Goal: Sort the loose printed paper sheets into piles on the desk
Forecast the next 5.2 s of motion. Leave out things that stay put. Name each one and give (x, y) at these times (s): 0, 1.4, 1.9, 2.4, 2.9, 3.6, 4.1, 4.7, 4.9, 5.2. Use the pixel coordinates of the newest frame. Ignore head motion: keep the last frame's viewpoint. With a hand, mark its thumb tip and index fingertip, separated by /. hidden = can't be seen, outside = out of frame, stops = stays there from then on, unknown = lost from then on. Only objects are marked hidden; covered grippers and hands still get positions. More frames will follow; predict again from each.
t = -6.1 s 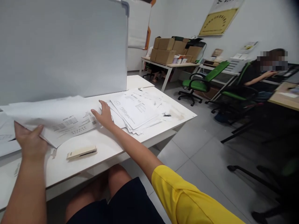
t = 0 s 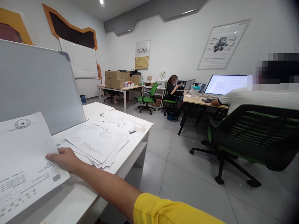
printed form with QR code and round seal: (26, 163) (34, 154) (18, 185) (35, 164) (111, 191) (113, 202) (107, 210) stops
right hand: (44, 159)/(48, 158) (48, 152)/(53, 150) (36, 165)/(42, 162) (64, 156)/(66, 150) (110, 217)/(109, 201) outside/(111, 209) outside/(103, 222) outside outside outside

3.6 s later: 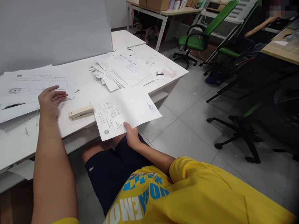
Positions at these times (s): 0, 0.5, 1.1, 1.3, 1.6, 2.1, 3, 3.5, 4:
cream stapler: (81, 113) (81, 113) (81, 113) (81, 113) (78, 114) (73, 117) (80, 120) stops
printed form with QR code and round seal: (127, 112) (124, 114) (123, 114) (122, 115) (122, 115) (121, 121) (156, 49) (131, 76) (131, 76)
stamped invoice sheets with table: (37, 85) (37, 85) (37, 85) (37, 85) (37, 85) (37, 85) (37, 85) (37, 85) (27, 95)
left hand: (58, 92)/(59, 87) (61, 94)/(63, 89) (62, 93)/(65, 88) (76, 87)/(78, 82) (92, 93)/(90, 89) (92, 93)/(90, 89) (48, 101)/(36, 91) (57, 104)/(46, 99) (53, 103)/(53, 102)
right hand: (125, 122)/(125, 115) (120, 125)/(120, 119) (117, 127)/(115, 130) (117, 129)/(116, 136) (116, 131)/(114, 137) (113, 131)/(109, 139) (140, 65)/(140, 64) (89, 81)/(88, 82) (67, 105)/(61, 92)

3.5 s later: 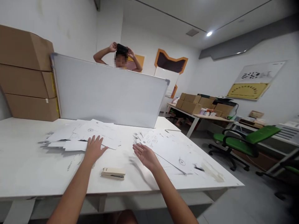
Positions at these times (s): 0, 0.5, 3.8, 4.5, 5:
stamped invoice sheets with table: (99, 133) (99, 134) (125, 135) (123, 138) (127, 144)
left hand: (106, 147)/(103, 139) (106, 145)/(105, 144) (100, 131)/(98, 131) (109, 139)/(106, 136) unknown
right hand: (140, 144)/(138, 144) (111, 151)/(114, 140) (143, 137)/(142, 130) (140, 141)/(139, 137) (148, 142)/(143, 138)

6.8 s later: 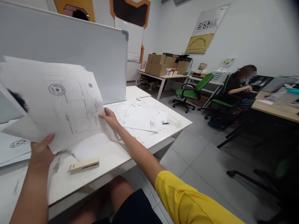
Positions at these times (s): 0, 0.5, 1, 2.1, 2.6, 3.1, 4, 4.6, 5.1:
cream stapler: (85, 165) (85, 165) (85, 165) (85, 165) (85, 165) (85, 165) (96, 159) (99, 159) (100, 160)
stamped invoice sheets with table: (61, 106) (88, 93) (82, 98) (65, 97) (72, 102) (91, 131) (138, 169) (137, 177) (136, 177)
right hand: (98, 113)/(98, 109) (104, 107)/(105, 105) (108, 109)/(108, 106) (110, 109)/(109, 107) (109, 109)/(107, 108) (114, 116)/(114, 114) (160, 161)/(158, 156) (162, 169)/(161, 163) (161, 169)/(160, 163)

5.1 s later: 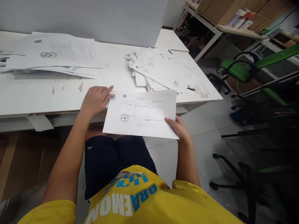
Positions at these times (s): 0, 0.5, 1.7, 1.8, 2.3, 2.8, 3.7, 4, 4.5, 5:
cream stapler: (111, 94) (111, 93) (107, 94) (107, 94) (108, 95) (107, 96) (103, 99) (101, 101) (99, 100) (97, 94)
stamped invoice sheets with table: (142, 114) (141, 113) (141, 114) (141, 114) (141, 114) (158, 101) (155, 62) stops
stamped invoice sheets with QR code: (58, 51) (58, 51) (58, 51) (58, 51) (58, 51) (58, 51) (58, 51) (56, 58) (57, 57) (52, 30)
left hand: (109, 96)/(113, 88) (107, 96)/(113, 88) (109, 97)/(106, 86) (109, 97)/(106, 87) (107, 97)/(106, 87) (108, 100)/(106, 87) (101, 101)/(100, 90) (101, 102)/(96, 90) (98, 101)/(94, 91) (99, 94)/(92, 85)
right hand: (165, 118)/(164, 116) (165, 118)/(164, 115) (168, 118)/(167, 115) (168, 118)/(167, 115) (170, 117)/(168, 113) (182, 111)/(183, 108) (101, 69)/(99, 56) (60, 77)/(55, 61) (67, 66)/(63, 65) (81, 41)/(80, 42)

